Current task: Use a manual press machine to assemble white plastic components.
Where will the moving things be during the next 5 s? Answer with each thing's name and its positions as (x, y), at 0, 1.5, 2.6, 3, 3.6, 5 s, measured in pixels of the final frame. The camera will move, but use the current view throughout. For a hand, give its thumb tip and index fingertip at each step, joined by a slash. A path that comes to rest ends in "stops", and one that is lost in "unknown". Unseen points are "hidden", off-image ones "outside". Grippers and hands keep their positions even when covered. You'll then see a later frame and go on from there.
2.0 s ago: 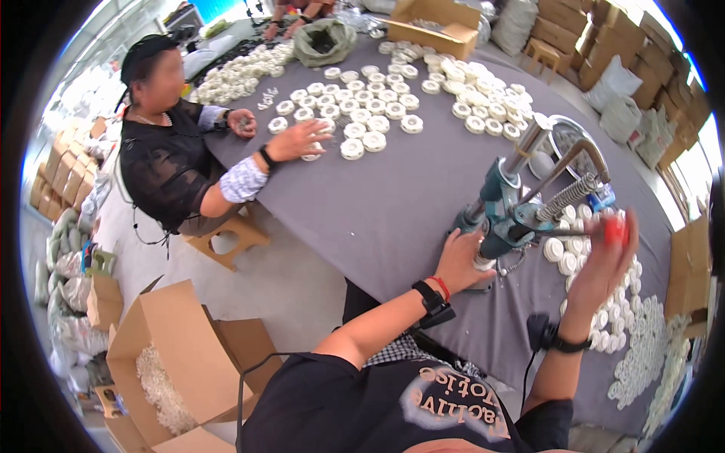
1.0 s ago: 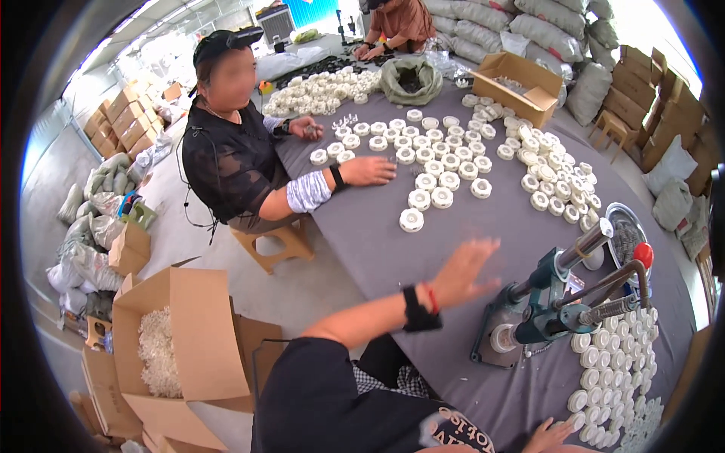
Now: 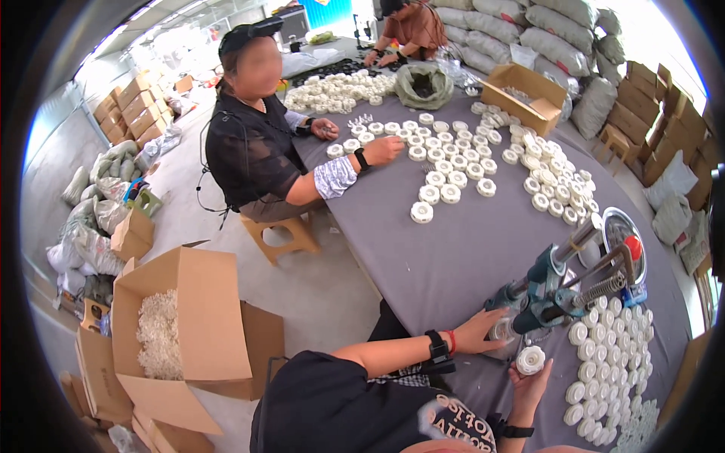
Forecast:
press lever with red ball knob: (632, 247) hidden (532, 400) (629, 240) (632, 244) (632, 244)
round white plastic component: (530, 360) (490, 334) (489, 332) (495, 330) (442, 218) (438, 215)
left hand: (501, 342)/(505, 306) (507, 348)/(511, 316) (497, 354)/(504, 309) (502, 345)/(509, 310) (465, 226)/(434, 195) (445, 306)/(451, 283)
right hand: (552, 359)/(534, 353) (576, 348)/(577, 340) (523, 393)/(547, 379) (625, 284)/(622, 258) (545, 370)/(562, 363) (541, 375)/(560, 365)

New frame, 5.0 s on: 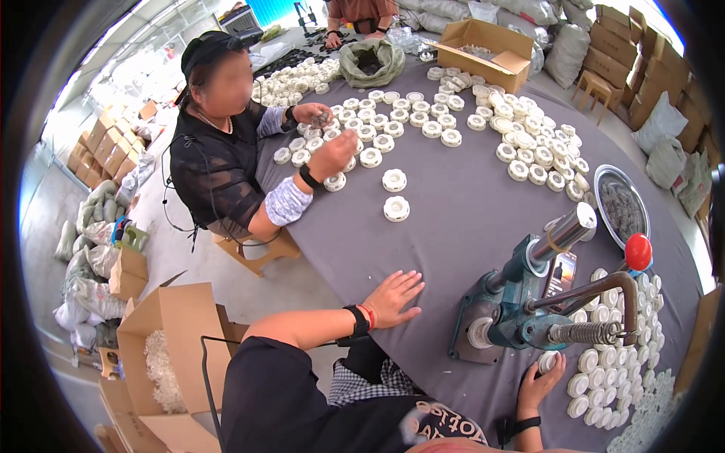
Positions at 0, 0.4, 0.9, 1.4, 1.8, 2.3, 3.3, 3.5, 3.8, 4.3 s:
round white plastic component: (548, 362) (546, 365) (546, 366) (548, 363) (548, 366) (548, 363) (549, 358) (550, 356) (547, 363) (506, 357)
left hand: (418, 310)/(422, 283) (417, 311)/(422, 284) (417, 310)/(421, 284) (418, 308)/(423, 277) (418, 311)/(422, 279) (438, 272)/(440, 257) (418, 201)/(428, 214) (443, 231)/(454, 240) (441, 334)/(444, 326) (459, 355)/(458, 322)

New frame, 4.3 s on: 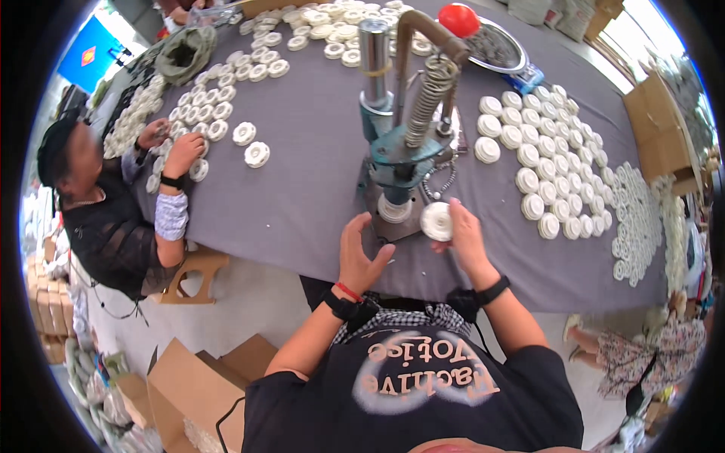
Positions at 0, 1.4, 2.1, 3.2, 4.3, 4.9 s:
press lever with red ball knob: (459, 20) (481, 272) (474, 254) (542, 242) (518, 87) (536, 81)
round white plastic component: (437, 221) (394, 212) (389, 207) (388, 212) outside (319, 231)
left hand: (390, 245)/(367, 217) (413, 230)/(390, 190) (407, 225)/(376, 181) (408, 222)/(397, 194) outside/(450, 377) (291, 220)/(346, 210)
right hand: (454, 200)/(435, 215) (474, 272)/(481, 220) (461, 261)/(452, 240) (566, 228)/(543, 220) (513, 28)/(484, 33) (519, 23)/(494, 20)

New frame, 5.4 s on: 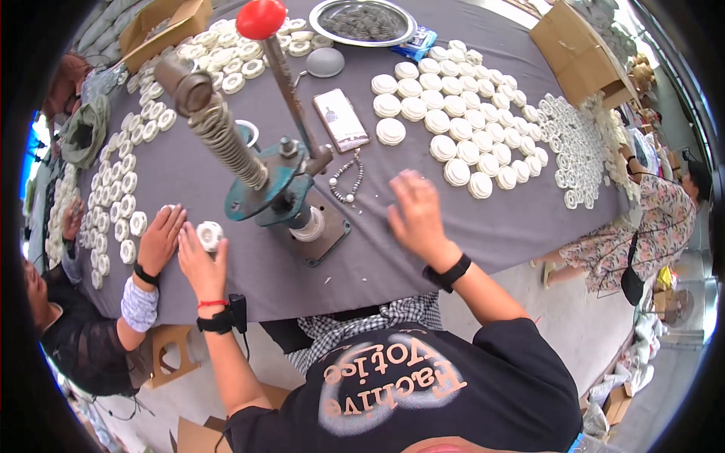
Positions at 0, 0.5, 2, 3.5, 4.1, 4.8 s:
press lever with red ball knob: (261, 18) hidden (387, 224) (352, 188) (455, 144) hidden
round white plastic component: (210, 236) (148, 231) stops
round white plastic component: hidden (367, 229) (315, 219) (189, 226) stops
round white plastic component: hidden hidden hidden (309, 221) (303, 226) (293, 221)
left hand: (223, 244)/(192, 226) (352, 275)/(331, 249) (348, 217)/(290, 201) (328, 228)/(301, 212) (326, 227)/(288, 211) (313, 227)/(282, 201)
right hand: (395, 203)/(405, 173) (374, 229)/(374, 216) (371, 221)/(374, 183) (336, 185)/(334, 192) (413, 167)/(380, 77) (381, 227)/(381, 163)

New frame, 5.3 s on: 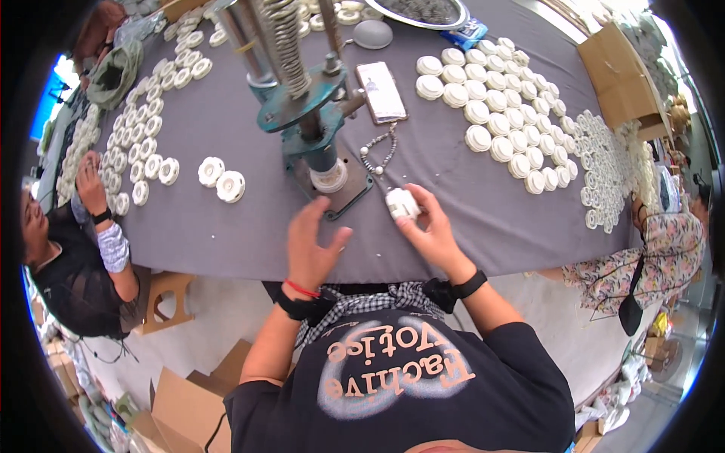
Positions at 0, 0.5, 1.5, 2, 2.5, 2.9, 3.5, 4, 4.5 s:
press lever with red ball knob: hidden hidden hidden hidden hidden (507, 101) (442, 229) outside hidden
round white plastic component: (401, 205) (342, 258) (381, 416) (327, 180) (317, 176) (313, 173) (337, 175) (298, 189) (211, 166)
round white plastic component: hidden hidden hidden hidden hidden (475, 137) (475, 137) (481, 136) (354, 197)
left hand: (343, 231)/(323, 199) (349, 258)/(325, 235) (348, 353)/(339, 361) (355, 203)/(319, 161) (348, 190)/(315, 164) (336, 196)/(322, 170) (344, 192)/(325, 165) (300, 199)/(274, 174) (354, 214)/(319, 177)
right hand: (400, 219)/(406, 188) (360, 288)/(337, 228) (410, 412)/(364, 394) (355, 162)/(354, 144) outside (446, 47)/outside (427, 207)/(435, 170) (460, 148)/(478, 127) (372, 185)/(359, 184)

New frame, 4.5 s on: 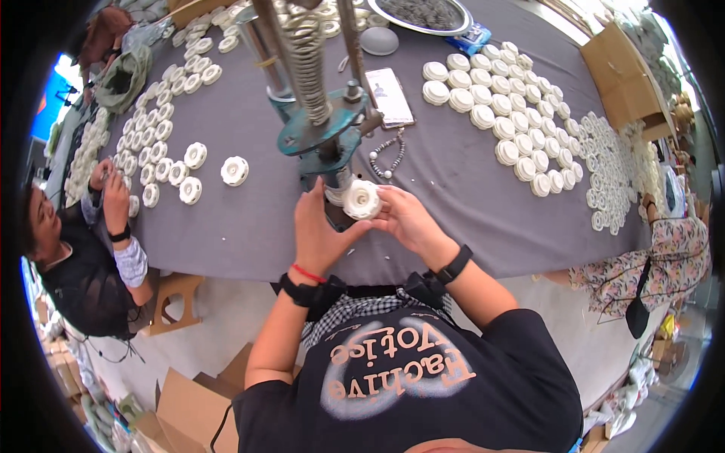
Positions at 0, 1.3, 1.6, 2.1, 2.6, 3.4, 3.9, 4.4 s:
press lever with red ball knob: hidden (438, 231) (432, 229) outside hidden hidden (437, 10) (490, 200)
round white plastic component: (362, 200) (348, 194) (340, 186) (287, 196) (251, 184) stops
round white plastic component: hidden hidden hidden hidden (358, 197) (344, 183) (343, 185) (344, 193)
left hand: (362, 217)/(328, 181) (375, 204)/(322, 166) (361, 198)/(314, 165) (302, 206)/(271, 180) (374, 222)/(335, 187) (356, 200)/(335, 162) (356, 203)/(344, 160) (364, 200)/(315, 161)
right hand: (380, 189)/(367, 188) (420, 224)/(431, 181) (418, 216)/(427, 181) (496, 152)/(517, 134) (375, 176)/(352, 183) outside outside (489, 211)/(473, 126)

